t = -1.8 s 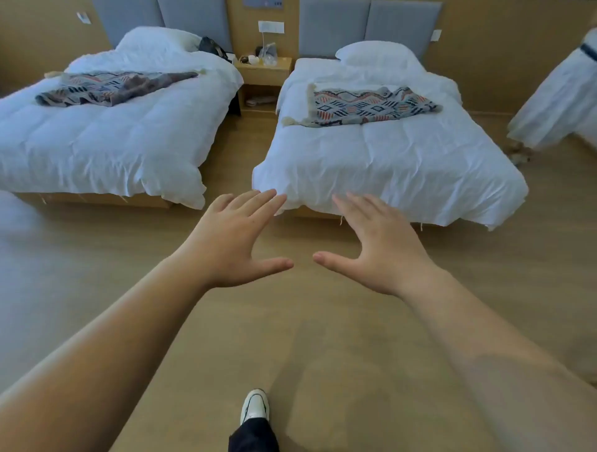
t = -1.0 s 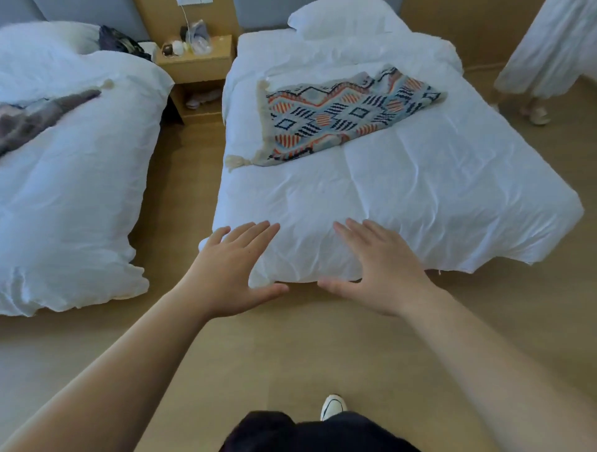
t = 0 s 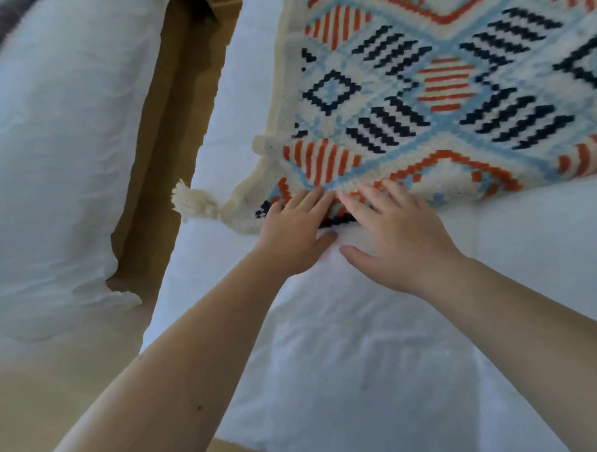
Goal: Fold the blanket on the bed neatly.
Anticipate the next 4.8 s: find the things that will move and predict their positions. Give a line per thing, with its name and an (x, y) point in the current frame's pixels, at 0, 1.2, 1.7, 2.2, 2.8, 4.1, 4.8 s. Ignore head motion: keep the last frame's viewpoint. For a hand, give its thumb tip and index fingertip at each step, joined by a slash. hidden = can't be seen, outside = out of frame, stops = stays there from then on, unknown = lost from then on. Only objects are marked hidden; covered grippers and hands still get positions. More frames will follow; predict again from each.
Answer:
patterned knit blanket with tassels: (448, 89) (328, 156) (359, 147) (406, 121) (402, 139) outside outside
left hand: (338, 230)/(331, 187) (200, 286)/(209, 282) (255, 285)/(259, 260) (288, 248)/(299, 237) (348, 321)/(345, 288) outside outside
right hand: (337, 239)/(341, 184) (247, 303)/(248, 277) (315, 277)/(326, 280) (319, 236)/(328, 230) (350, 290)/(358, 328) outside outside

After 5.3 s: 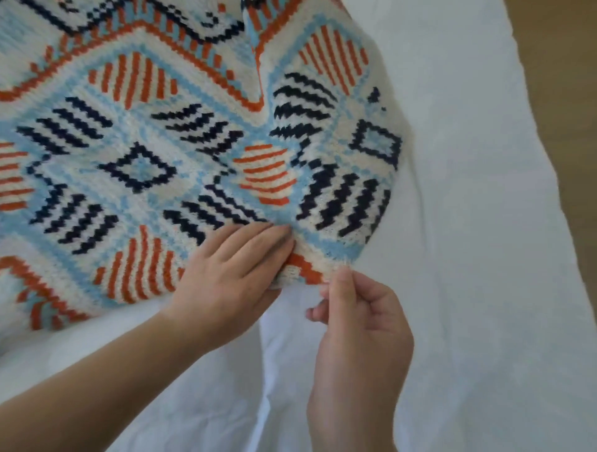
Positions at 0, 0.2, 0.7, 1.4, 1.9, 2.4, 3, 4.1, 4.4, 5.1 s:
patterned knit blanket with tassels: (163, 158) (162, 151) (144, 134) (194, 178) (197, 175) (222, 180) (229, 183) (260, 183) (214, 157) (214, 157)
left hand: (288, 271)/(285, 234) (234, 214)/(259, 221) (197, 186)/(210, 192) (325, 327)/(331, 294) (345, 310)/(343, 263) (381, 345)/(383, 288) (377, 340)/(383, 286) (475, 352)/(493, 313) (386, 340)/(397, 292) outside
right hand: (339, 271)/(334, 280) (321, 258)/(321, 244) (304, 187)/(320, 178) (363, 303)/(362, 287) (413, 289)/(424, 283) (427, 341)/(447, 315) (576, 364)/outside (548, 377)/(536, 378) (412, 329)/(451, 308) outside

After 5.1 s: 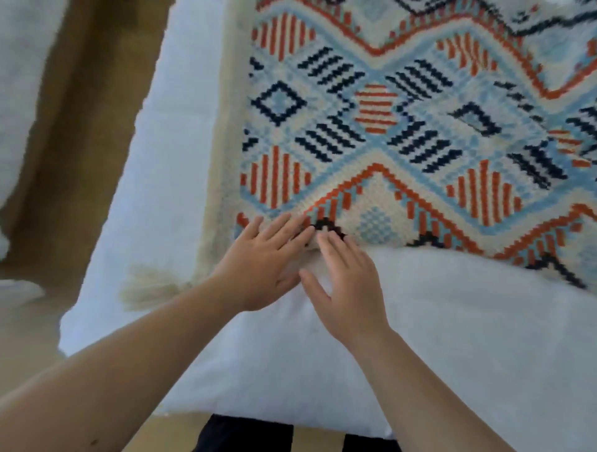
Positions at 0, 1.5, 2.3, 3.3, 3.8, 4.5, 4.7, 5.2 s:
patterned knit blanket with tassels: (429, 121) (355, 127) (381, 127) (405, 118) (395, 120) (389, 123) (379, 115) (358, 99)
left hand: (303, 272)/(302, 230) (197, 273)/(240, 264) (122, 263)/(149, 266) (224, 266)/(258, 270) (245, 263)/(284, 267) (257, 266)/(300, 262) (234, 239)/(274, 235) (207, 202)/(248, 199)
right hand: (305, 267)/(320, 235) (228, 268)/(252, 273) (146, 275)/(146, 271) (277, 290)/(273, 285) (319, 280)/(293, 285) (275, 268)/(288, 289) (234, 257)/(245, 272) (196, 268)/(204, 290)

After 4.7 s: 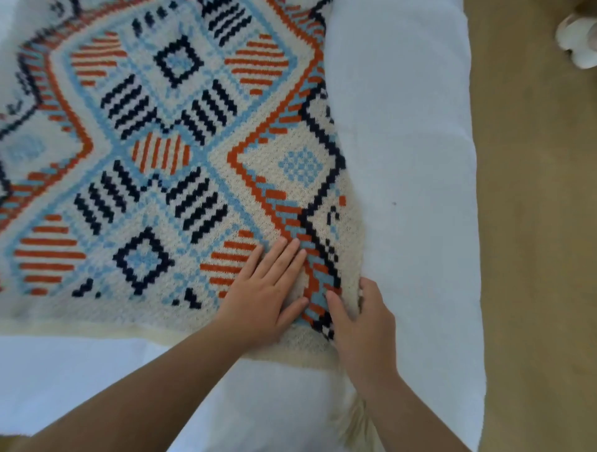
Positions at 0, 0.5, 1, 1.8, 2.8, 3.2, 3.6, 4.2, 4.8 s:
patterned knit blanket with tassels: (166, 135) (141, 154) (132, 163) (65, 161) (82, 160) (166, 160) (166, 160) (167, 164) (196, 115)
left hand: (308, 296)/(299, 252) (264, 333)/(258, 287) (180, 366)/(184, 310) outside outside (97, 343)/(131, 300) (272, 374)/(281, 329) (326, 344)/(328, 331) (352, 301)/(351, 286)
right hand: (330, 290)/(345, 278) (347, 335)/(369, 322) (197, 371)/(219, 334) outside outside (172, 341)/(176, 325) (280, 369)/(300, 342) (349, 339)/(348, 332) (368, 292)/(354, 292)

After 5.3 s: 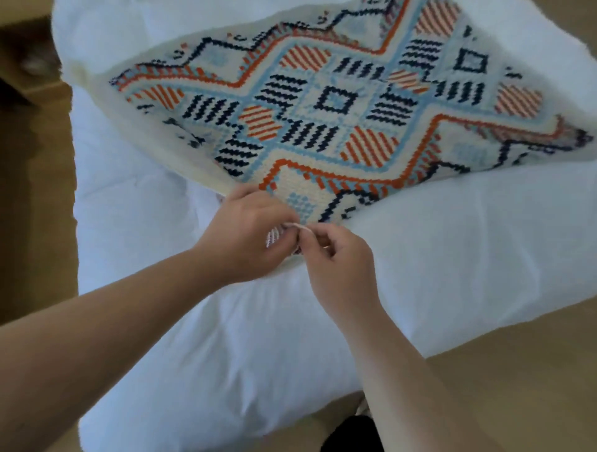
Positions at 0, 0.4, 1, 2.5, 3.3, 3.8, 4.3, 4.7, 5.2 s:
patterned knit blanket with tassels: (331, 107) (367, 91) (400, 81) (469, 92) (478, 88) (459, 83) (459, 87) (466, 92) (474, 88)
left hand: (294, 228)/(294, 232) (409, 155)/(406, 161) (529, 67)/(516, 84) outside (501, 169)/(483, 151) (405, 192)/(398, 178) (395, 199)/(394, 189) (399, 192)/(392, 185) (408, 212)/(402, 212)
right hand: (305, 230)/(297, 237) (426, 154)/(419, 165) (553, 88)/(550, 97) outside (506, 164)/(503, 156) (416, 190)/(417, 172) (420, 186)/(427, 183) (429, 186)/(433, 184) (444, 191)/(446, 194)

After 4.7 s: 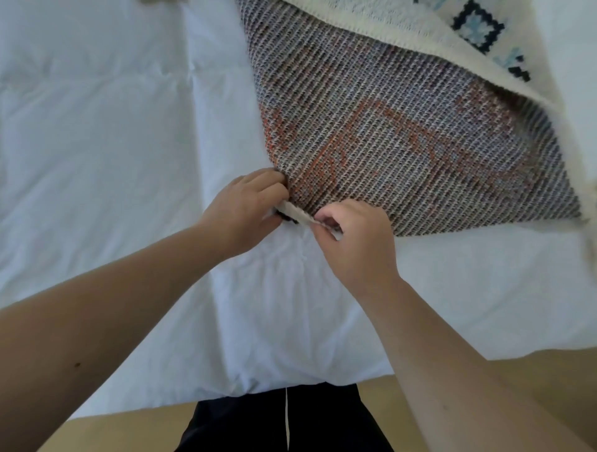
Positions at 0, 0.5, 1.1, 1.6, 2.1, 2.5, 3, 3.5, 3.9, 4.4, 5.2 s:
patterned knit blanket with tassels: (410, 98) (408, 103) (404, 82) (337, 67) (225, 110) (50, 223) outside outside outside (8, 197) (145, 143)
left hand: (282, 215)/(279, 201) (266, 254)/(254, 254) (262, 274)/(254, 275) (95, 273)/(97, 260) outside outside outside outside outside outside (226, 3)/(211, 8)
right hand: (316, 221)/(321, 221) (325, 239)/(324, 243) (290, 280)/(293, 259) (240, 262)/(269, 240) (166, 306)/(160, 319) outside outside outside outside outside (216, 37)/(209, 42)

